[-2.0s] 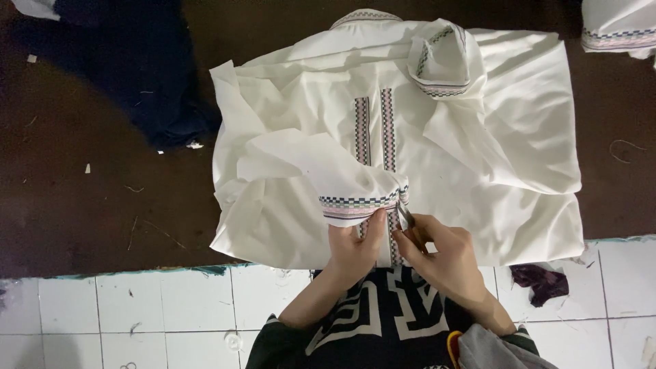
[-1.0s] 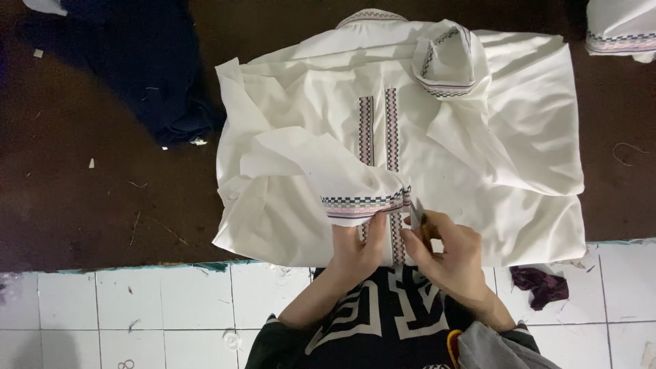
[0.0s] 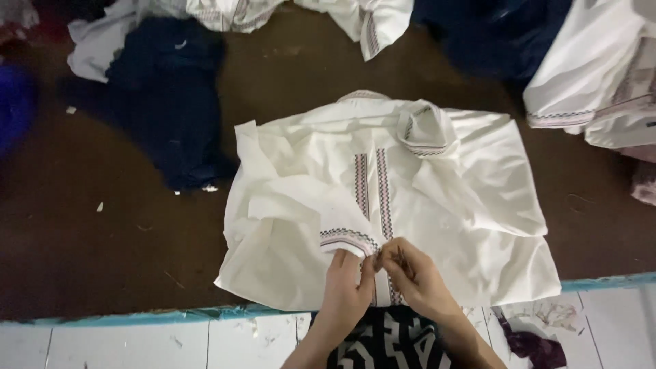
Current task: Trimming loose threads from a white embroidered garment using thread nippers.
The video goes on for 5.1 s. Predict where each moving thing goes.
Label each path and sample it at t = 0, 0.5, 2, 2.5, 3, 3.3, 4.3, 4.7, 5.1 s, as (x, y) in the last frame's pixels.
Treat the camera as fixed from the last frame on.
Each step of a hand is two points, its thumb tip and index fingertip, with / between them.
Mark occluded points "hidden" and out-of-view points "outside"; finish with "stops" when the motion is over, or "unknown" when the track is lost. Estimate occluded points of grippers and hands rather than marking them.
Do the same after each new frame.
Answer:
white embroidered shirt: (383, 203) (386, 220) (386, 203) (389, 203) (386, 201) (390, 202) (390, 194) (388, 193) (390, 188)
thread nippers: (396, 267) (385, 282) hidden hidden hidden hidden (440, 255) (444, 256) (433, 256)
left hand: (371, 259)/(371, 251) (374, 284)/(368, 281) (352, 221)/(349, 236) (314, 193)/(319, 197) (345, 216)/(330, 186) (376, 231)/(343, 188) (350, 239)/(353, 208) (373, 254)/(345, 216) (388, 251)/(382, 224)
right hand: (386, 259)/(384, 265) (376, 283)/(368, 287) (372, 285)/(368, 290) (363, 363)/(366, 355) (617, 293)/(607, 278) (499, 269)/(505, 249) (410, 249)/(414, 223) (418, 240)/(414, 247) (406, 253)/(409, 241)

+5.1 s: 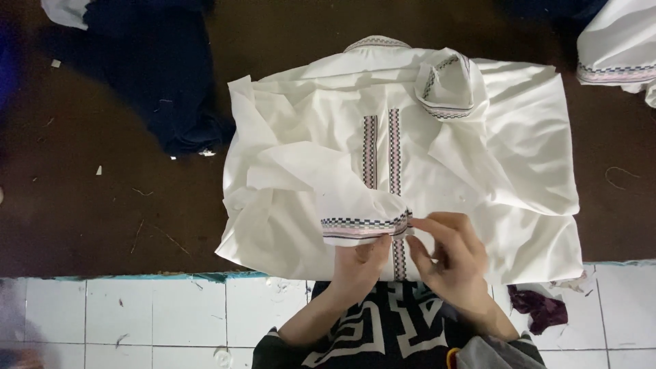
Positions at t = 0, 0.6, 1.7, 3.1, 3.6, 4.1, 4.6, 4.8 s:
thread nippers: (440, 241) (421, 241) (407, 225) (429, 229) (419, 247) (407, 218) (415, 224) (411, 218)
left hand: (390, 235)/(385, 204) (383, 232)/(367, 191) (366, 218)/(355, 192) (376, 225)/(345, 193) (371, 227)/(348, 196) (372, 218)/(377, 221) (370, 219)/(369, 231) (372, 220)/(369, 232)
right hand: (410, 236)/(414, 225) (408, 231)/(398, 229) (400, 241)/(411, 225) (416, 237)/(409, 225) (397, 233)/(395, 233) (406, 219)/(405, 203) (400, 229)/(414, 210) (399, 219)/(415, 204)

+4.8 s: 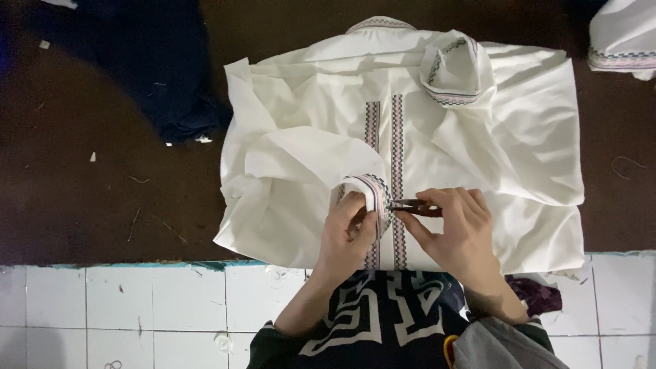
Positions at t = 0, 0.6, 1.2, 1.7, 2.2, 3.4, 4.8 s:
thread nippers: (414, 207) (422, 214) (406, 231) (414, 205) (403, 271) (395, 213) (404, 258)
left hand: (374, 209)/(371, 221) (372, 211)/(367, 224) (377, 214)/(374, 227) (375, 217)/(371, 232) (371, 211)/(368, 222) (363, 217)/(362, 229) (367, 227)/(365, 235)
right hand: (401, 209)/(419, 193) (406, 221)/(420, 206) (391, 235)/(403, 220) (403, 207)/(420, 195) (385, 290)/(389, 262) (389, 215)/(396, 202) (389, 279)/(390, 257)

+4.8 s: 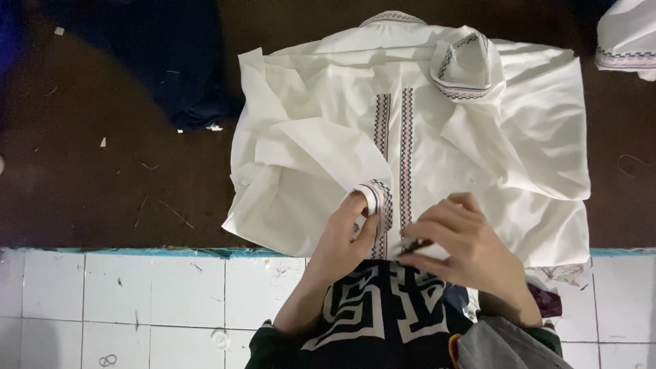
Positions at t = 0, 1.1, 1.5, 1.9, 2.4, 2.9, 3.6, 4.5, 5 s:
thread nippers: (413, 246) (412, 204) (420, 205) (427, 206) (413, 201) (411, 210) (416, 229) (409, 206) (421, 208)
left hand: (377, 214)/(375, 222) (385, 212)/(381, 220) (383, 211)/(388, 196) (387, 213)/(390, 213) (391, 215)/(395, 217) (393, 223)/(389, 230) (396, 211)/(382, 223) (380, 227)/(368, 237) (366, 206)/(366, 189)
right hand: (397, 267)/(399, 244) (402, 203)/(411, 195) (398, 301)/(399, 276) (418, 218)/(429, 205) (405, 206)/(414, 191) (403, 213)/(410, 199) (399, 249)/(399, 227) (387, 209)/(383, 202) (398, 204)/(400, 208)

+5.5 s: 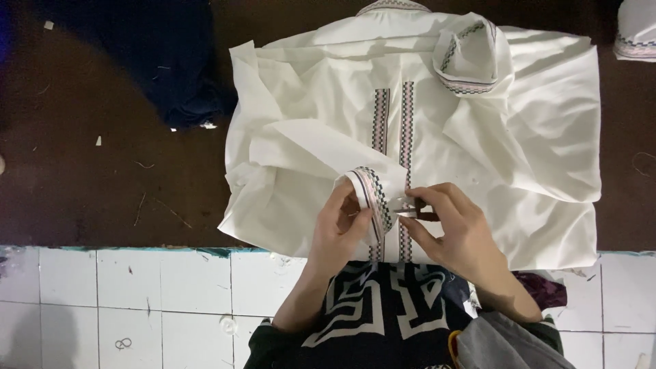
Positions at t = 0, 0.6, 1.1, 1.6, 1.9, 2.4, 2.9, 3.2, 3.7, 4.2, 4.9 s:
white embroidered shirt: (407, 140) (408, 142) (408, 141) (408, 141) (407, 141) (408, 142) (408, 140) (407, 142) (408, 141) (411, 153) (407, 164)
thread nippers: (417, 210) (403, 215) (415, 246) (415, 206) (404, 239) (422, 207) (421, 205) (414, 202) (415, 280) (417, 222) (409, 238)
left hand: (371, 208)/(365, 180) (373, 211)/(370, 183) (373, 209)/(375, 181) (378, 212)/(379, 187) (380, 210)/(379, 186) (379, 211)/(380, 184) (381, 213)/(381, 186) (382, 214)/(384, 193) (381, 214)/(385, 193) (387, 240)/(390, 236) (368, 258)/(376, 252)
right hand: (406, 214)/(410, 190) (404, 218)/(403, 206) (414, 264)/(408, 243) (413, 205)/(413, 193) (396, 248)/(394, 234) (419, 214)/(422, 200) (425, 208)/(423, 191) (417, 203)/(413, 190) (418, 291)/(411, 273) (409, 233)/(418, 212) (404, 242)/(405, 228)

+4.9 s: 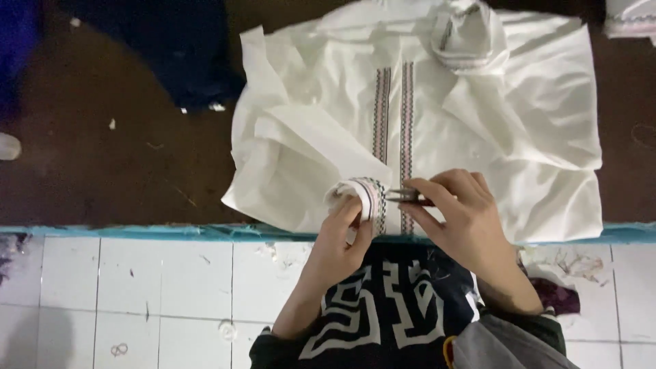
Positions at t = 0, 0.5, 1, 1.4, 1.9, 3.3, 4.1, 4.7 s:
thread nippers: (410, 197) (394, 244) (421, 230) (391, 210) (388, 196) hidden (404, 190) hidden
left hand: (369, 218)/(377, 213) (368, 231)/(374, 222) (362, 228)/(366, 210) (367, 229)/(364, 204) (357, 202)/(371, 207) (366, 207)/(366, 206) (374, 212)/(373, 208) (366, 210)/(363, 212)
right hand: (406, 202)/(406, 185) (391, 249)/(386, 235) (411, 240)/(410, 222) (392, 213)/(391, 198) (389, 200)/(386, 184) (378, 252)/(376, 226) (399, 196)/(406, 176) (417, 295)/(397, 236)

